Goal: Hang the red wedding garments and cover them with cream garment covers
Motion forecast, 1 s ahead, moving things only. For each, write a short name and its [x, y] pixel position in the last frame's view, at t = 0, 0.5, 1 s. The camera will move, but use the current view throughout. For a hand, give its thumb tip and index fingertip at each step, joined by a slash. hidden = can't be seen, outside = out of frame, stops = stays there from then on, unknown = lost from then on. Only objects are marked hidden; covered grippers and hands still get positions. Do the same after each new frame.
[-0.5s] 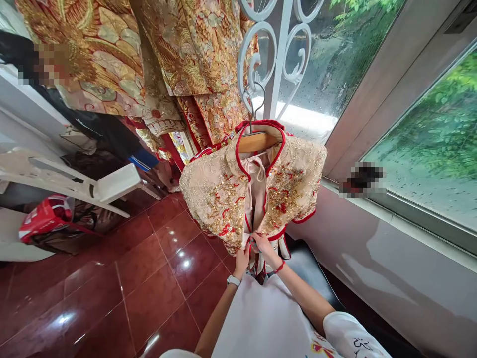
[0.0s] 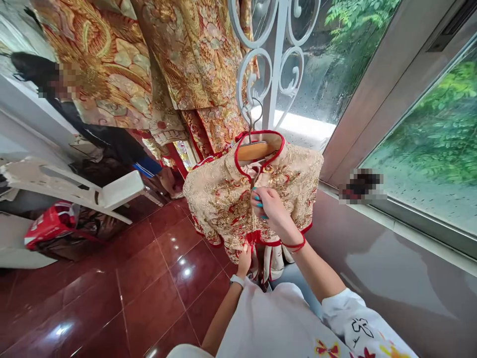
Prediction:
right hand: [250, 187]/[262, 202] [312, 166]/[313, 161] [325, 157]/[316, 162]

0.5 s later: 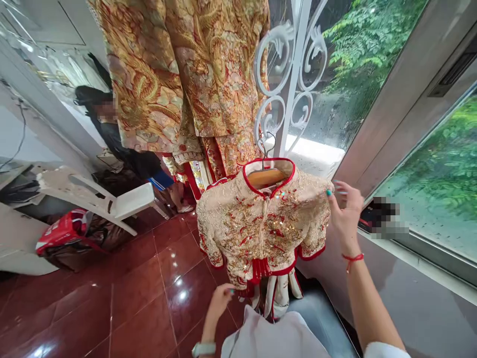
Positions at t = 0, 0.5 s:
left hand: [234, 279]/[232, 279] [189, 207]/[192, 219]
right hand: [322, 192]/[323, 186] [335, 183]/[326, 186]

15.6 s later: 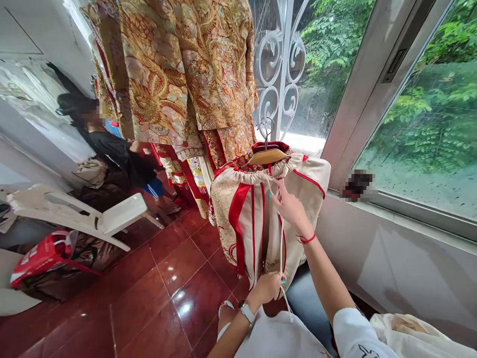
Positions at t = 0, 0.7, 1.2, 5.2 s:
cream skirt with red stripes: [265, 219] [267, 219] [268, 222] outside
right hand: [275, 201]/[274, 194] [282, 193]/[278, 187] [278, 179]/[277, 186] unknown

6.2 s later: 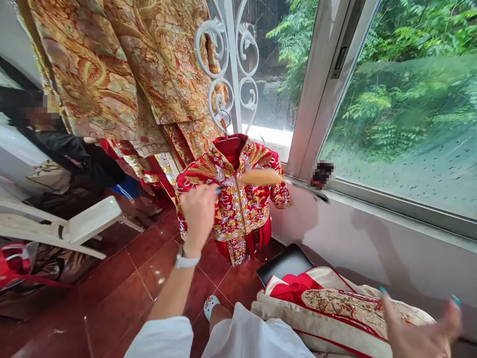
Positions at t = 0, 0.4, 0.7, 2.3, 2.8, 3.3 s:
wooden hanger with black arms: [261, 177] [293, 259] [320, 294] [309, 287] stops
left hand: [217, 193]/[222, 189] [255, 234]/[257, 227] [238, 177]/[238, 180] [230, 223]/[238, 215] unknown
right hand: [332, 282]/[328, 269] [340, 290]/[337, 290] [342, 304]/[349, 314] [239, 194]/[247, 182] unknown

